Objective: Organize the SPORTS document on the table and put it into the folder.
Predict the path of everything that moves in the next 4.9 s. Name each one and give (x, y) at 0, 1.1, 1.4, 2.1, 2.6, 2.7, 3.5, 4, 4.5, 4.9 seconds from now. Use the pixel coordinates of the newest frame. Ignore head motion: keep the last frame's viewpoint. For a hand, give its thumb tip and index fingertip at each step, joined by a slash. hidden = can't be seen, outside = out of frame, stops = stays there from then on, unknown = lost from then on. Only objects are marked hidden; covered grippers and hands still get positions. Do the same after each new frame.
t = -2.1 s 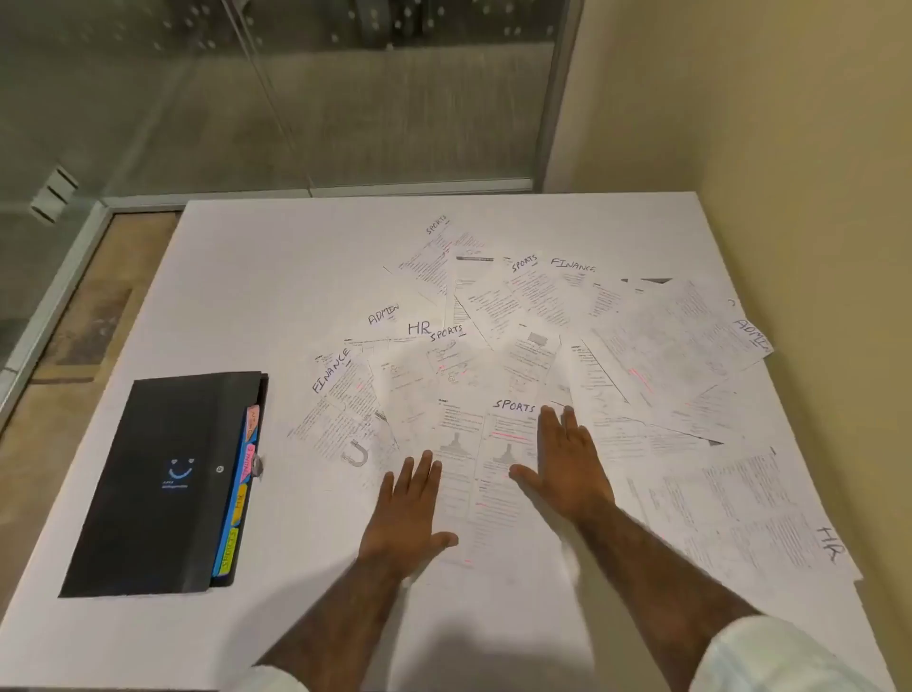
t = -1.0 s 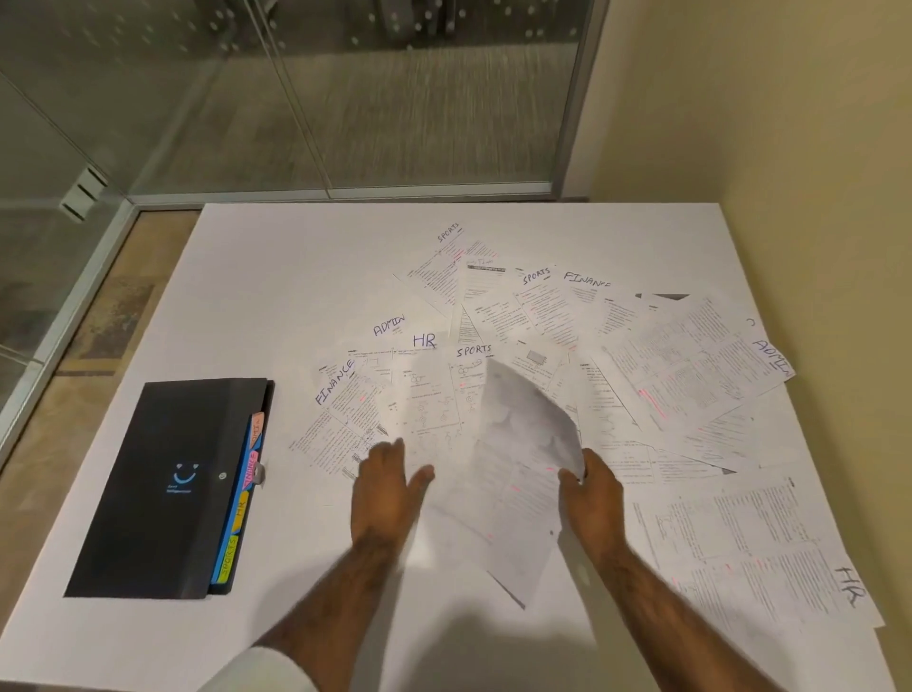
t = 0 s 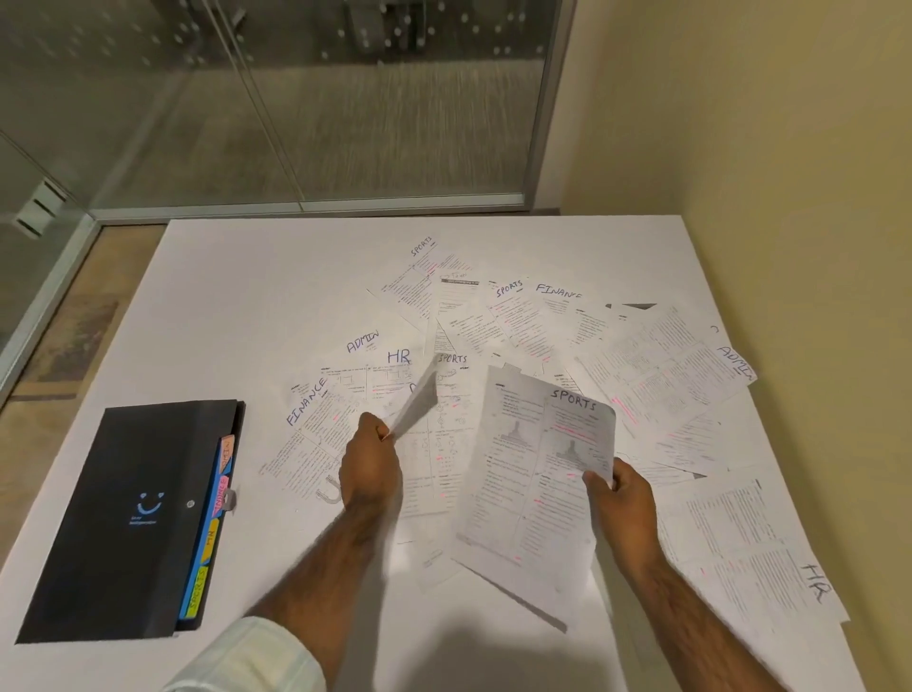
SPORTS sheet with two diagrams: (536, 488) (522, 478) (511, 505) (519, 480) (539, 493) (525, 489) (492, 478) (452, 458) (459, 441) (453, 444)
ADMIN sheet: (661, 371) (661, 371) (661, 371) (661, 371) (661, 371) (661, 371) (661, 371) (657, 374) (582, 363) (565, 372)
HR sheet: hidden hidden hidden hidden hidden hidden hidden hidden (670, 369) (647, 369)
left hand: (382, 437)/(388, 439) (462, 498)/(464, 480) (464, 523)/(463, 508) (479, 498)/(478, 490) (503, 503)/(500, 488) (493, 499)/(490, 483) (456, 475)/(451, 466) (423, 460)/(419, 452) (430, 445)/(424, 436) (426, 447)/(420, 441)
right hand: (587, 476)/(580, 460) (568, 485)/(568, 466) (562, 514)/(559, 499) (583, 523)/(573, 515) (634, 568)/(681, 545) (629, 573)/(673, 548) (564, 441)/(588, 400) (555, 412)/(590, 390) (529, 447)/(536, 402) (547, 444)/(567, 404)

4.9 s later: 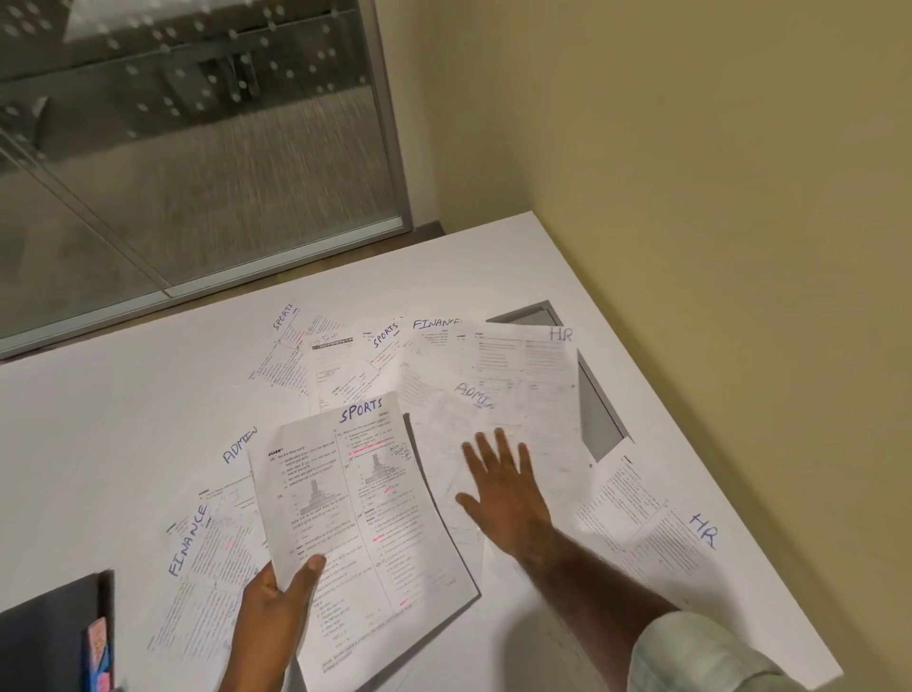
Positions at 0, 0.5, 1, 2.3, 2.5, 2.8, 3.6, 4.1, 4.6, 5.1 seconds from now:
SPORTS sheet with two diagrams: (361, 531) (357, 533) (354, 542) (384, 522) (376, 519) (369, 521) (379, 410) (370, 347) hidden hidden
SPORTS sheet: hidden (506, 355) (506, 355) (506, 342) (528, 316) (518, 343) (425, 502) (398, 472) (403, 465) (459, 448)
ADMIN sheet: (445, 421) (424, 429) (362, 448) stops
HR sheet: (527, 385) (471, 430) (463, 473) (463, 473) (463, 473) hidden hidden hidden hidden hidden
HR sheet: hidden (544, 455) (514, 453) (514, 453) (514, 453) (514, 453) (514, 453) (514, 453) (514, 453) hidden
left hand: (322, 556)/(317, 549) (316, 563)/(313, 553) (313, 570)/(308, 556) (342, 552)/(341, 540) (332, 550)/(330, 537) (324, 539)/(324, 525) (358, 531)/(363, 518) (341, 486)/(344, 468) (354, 470)/(358, 461) (284, 385)/(228, 378)
right hand: (461, 490)/(471, 439) (437, 534)/(427, 482) (521, 403)/(534, 369) (559, 336)/(555, 347) (600, 277)/(589, 279) (601, 279)/(594, 278) (463, 458)/(455, 442) (446, 443)/(446, 421) (452, 468)/(448, 451) (499, 459)/(506, 444)

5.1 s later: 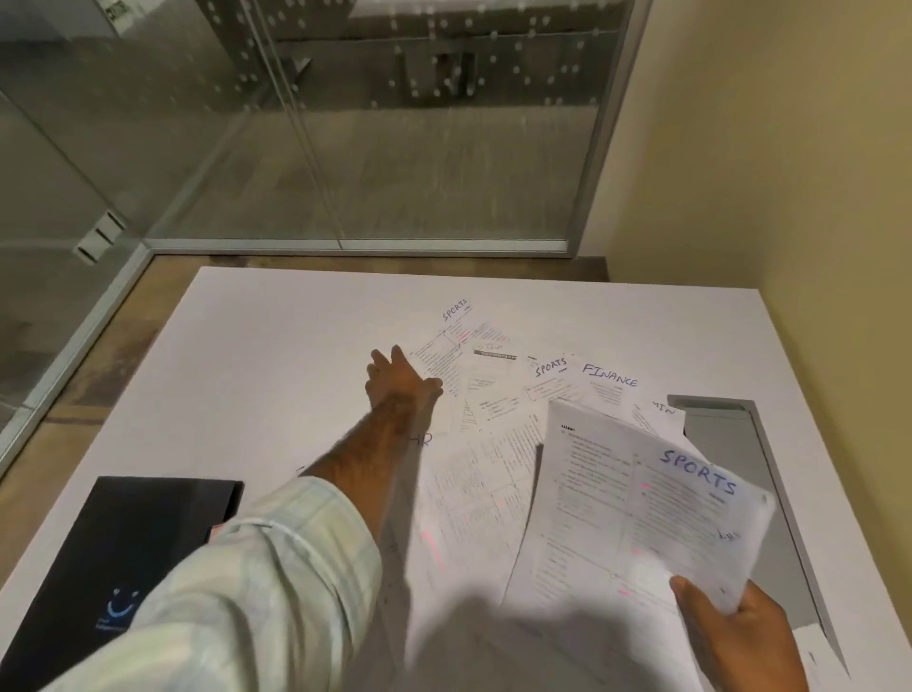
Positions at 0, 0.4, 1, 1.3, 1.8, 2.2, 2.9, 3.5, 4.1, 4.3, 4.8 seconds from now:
SPORTS sheet: (634, 549) (638, 536) (651, 538) (647, 543) hidden hidden hidden hidden hidden hidden hidden
SPORTS sheet: (453, 350) (453, 345) (397, 289) (475, 432) (593, 584) (634, 584) (655, 585) (694, 611) (811, 604) (801, 611) hidden
SPORTS sheet: (530, 392) (530, 392) (530, 392) (530, 392) (530, 392) (530, 392) (527, 397) (545, 328) (568, 496) (585, 584) (574, 638)
left hand: (442, 381)/(394, 354) (442, 369)/(405, 332) (320, 268)/(328, 271) (404, 350)/(415, 356) (532, 502)/(540, 491) (494, 436)/(491, 424) (482, 400)/(474, 399) (484, 283)/(483, 281) (474, 351)/(473, 337) (498, 443)/(496, 414) (520, 648)/(527, 601)
right hand: (674, 583)/(683, 566) (663, 571)/(676, 550) (686, 563)/(696, 539) (682, 549)/(679, 519) (705, 552)/(662, 537) (690, 585)/(691, 556) (720, 595)/(729, 582) (757, 626)/(759, 596) (768, 612)/(756, 570) (731, 649)/(711, 610) (775, 638)/(698, 636)

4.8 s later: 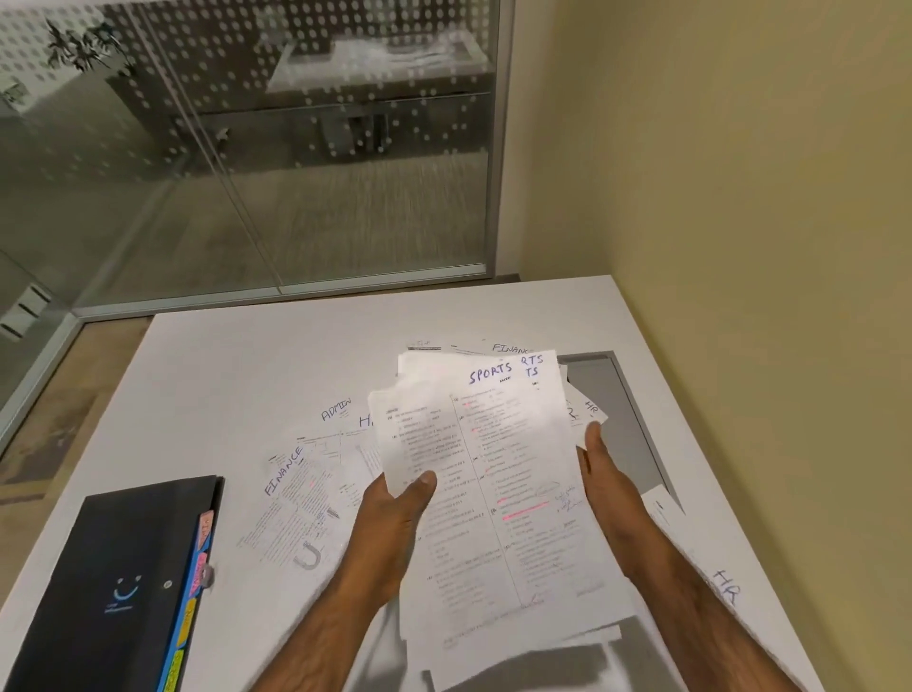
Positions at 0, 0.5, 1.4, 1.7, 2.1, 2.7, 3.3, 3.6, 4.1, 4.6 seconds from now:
SPORTS sheet: (492, 514) (467, 470) (459, 509) (460, 503) (337, 540) (245, 586) (229, 615) (230, 616) (235, 571) (157, 568)
black folder with colored tabs: (121, 588) (121, 588) (121, 588) (121, 588) (121, 588) (137, 599) (146, 595) (150, 594) (144, 595) (121, 590)
left hand: (434, 476)/(438, 454) (429, 492)/(421, 465) (418, 532)/(410, 519) (416, 514)/(418, 510) (253, 528)/(272, 529) (178, 654)/(155, 592) (174, 639)/(158, 596) (167, 637)/(169, 603) (159, 599)/(158, 602) (115, 591)/(100, 604)
right hand: (569, 434)/(536, 450) (515, 483)/(514, 463) (515, 531)/(505, 502) (517, 525)/(505, 509) (415, 530)/(402, 528) (314, 589)/(316, 594) (297, 623)/(297, 627) (301, 625)/(292, 626) (305, 591)/(292, 593) (238, 573)/(223, 582)

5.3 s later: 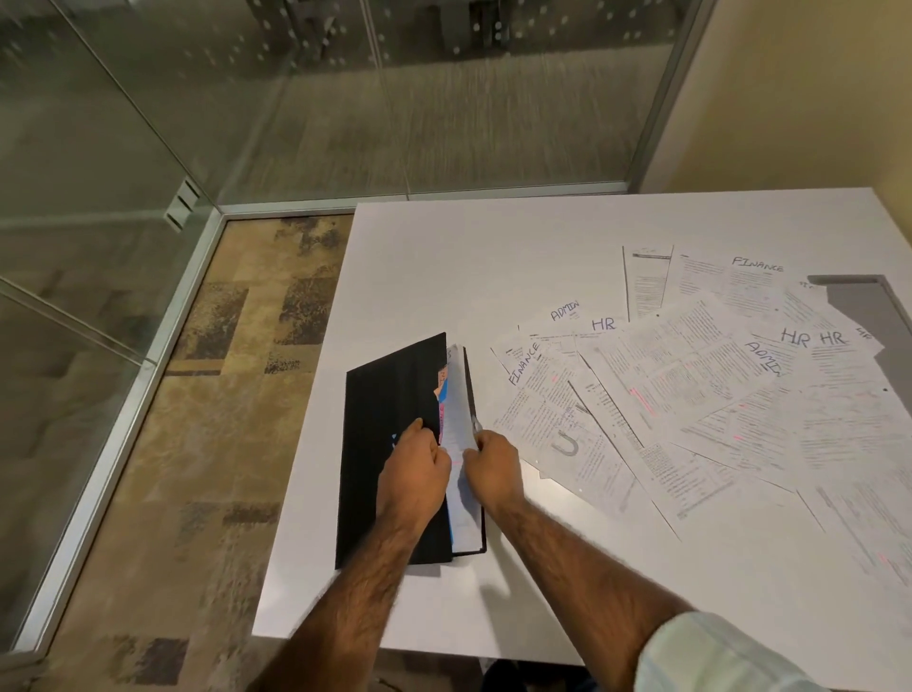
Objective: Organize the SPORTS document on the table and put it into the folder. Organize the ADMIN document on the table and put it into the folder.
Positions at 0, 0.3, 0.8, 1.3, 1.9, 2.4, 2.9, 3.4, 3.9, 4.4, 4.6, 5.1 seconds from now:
SPORTS sheet: (460, 442) (457, 519) hidden hidden hidden hidden hidden hidden hidden hidden hidden hidden
black folder with colored tabs: (399, 449) (399, 453) (395, 465) (399, 479) (443, 436) stops
ADMIN sheet: (684, 364) (684, 364) (684, 364) (684, 364) (684, 364) (684, 364) (691, 363) (699, 360) (744, 377) (756, 393) (789, 394) (773, 391)
left hand: (440, 444)/(432, 441) (443, 441)/(434, 438) (459, 461)/(446, 445) (514, 467)/(493, 460) (716, 436)/(666, 393) (721, 434)/(697, 394) (715, 443)/(694, 397) (739, 421)/(724, 403) (703, 370)/(698, 368) (533, 362)/(524, 353) (528, 363)/(509, 353) (533, 330)/(536, 333)
right hand: (470, 444)/(465, 443) (449, 456)/(447, 469) (486, 468)/(485, 469) (648, 488)/(652, 491) (787, 448)/(823, 434) (807, 411)/(820, 396) (791, 360)/(791, 357) (757, 384)/(748, 376) (818, 369)/(806, 355) (824, 407)/(842, 411) (859, 405)/(855, 408) (845, 405)/(836, 403)

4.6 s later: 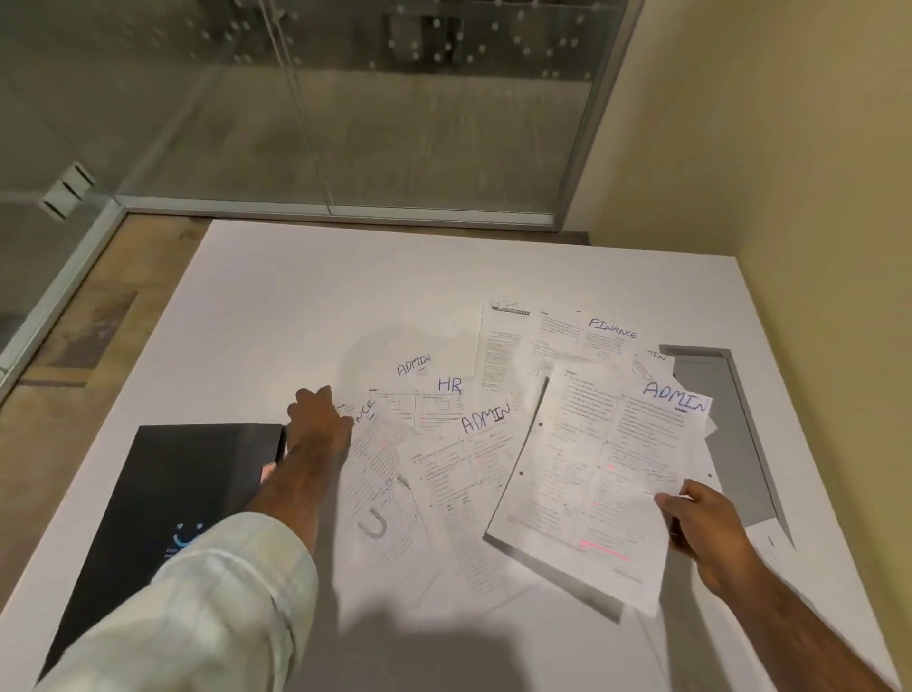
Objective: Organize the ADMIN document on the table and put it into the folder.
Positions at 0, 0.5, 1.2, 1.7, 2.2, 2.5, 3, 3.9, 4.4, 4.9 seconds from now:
ADMIN sheet: (601, 482) (585, 478) (593, 477) (602, 460) (610, 417) (598, 378) hidden hidden hidden hidden
ADMIN sheet: (399, 377) (407, 373) (423, 351) (424, 279) (515, 479) (525, 506) (531, 523) (637, 519) (605, 496) (602, 418)
ADMIN sheet: (463, 492) (463, 492) (463, 492) (463, 492) hidden hidden hidden (476, 512) (441, 485) (518, 530)
left hand: (348, 424)/(331, 410) (345, 392)/(349, 394) (358, 326)/(367, 323) (371, 178)/(393, 169) (458, 347)/(460, 343) (476, 433)/(493, 437) (499, 490)/(506, 487) (418, 464)/(414, 451) (362, 377)/(369, 373) (454, 432)/(462, 437)
right hand: (661, 502)/(658, 505) (647, 502)/(639, 499) (666, 506)/(666, 512) (675, 489)/(673, 494) (633, 485)/(616, 478) (608, 497)/(597, 497) (598, 524)/(584, 502) (702, 552)/(694, 529) (664, 523)/(657, 505) (598, 514)/(580, 499)

